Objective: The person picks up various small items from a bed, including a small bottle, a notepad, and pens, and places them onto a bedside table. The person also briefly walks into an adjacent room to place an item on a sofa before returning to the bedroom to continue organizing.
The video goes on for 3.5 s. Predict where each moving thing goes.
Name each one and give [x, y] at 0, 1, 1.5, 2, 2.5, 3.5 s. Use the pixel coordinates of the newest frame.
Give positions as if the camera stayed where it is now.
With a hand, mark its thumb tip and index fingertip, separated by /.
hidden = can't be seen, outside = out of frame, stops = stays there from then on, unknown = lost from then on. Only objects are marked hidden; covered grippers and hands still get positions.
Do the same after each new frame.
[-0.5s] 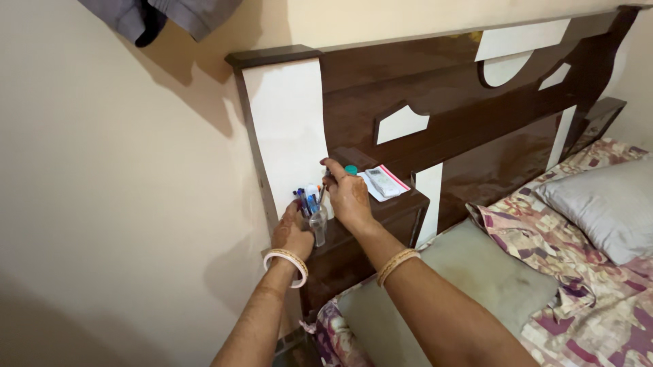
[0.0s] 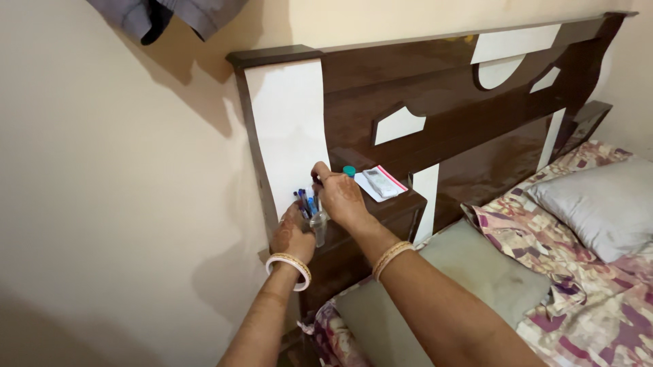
left hand: [314, 225]/[297, 199] [309, 226]/[317, 197] [317, 214]/[312, 196] [316, 214]/[312, 195] [319, 218]/[313, 195] [311, 222]/[307, 200]
right hand: [314, 184]/[317, 175] [328, 177]/[330, 173] [324, 178]/[326, 174] [316, 178]/[326, 175] [317, 173]/[322, 172] [337, 206]/[334, 199]

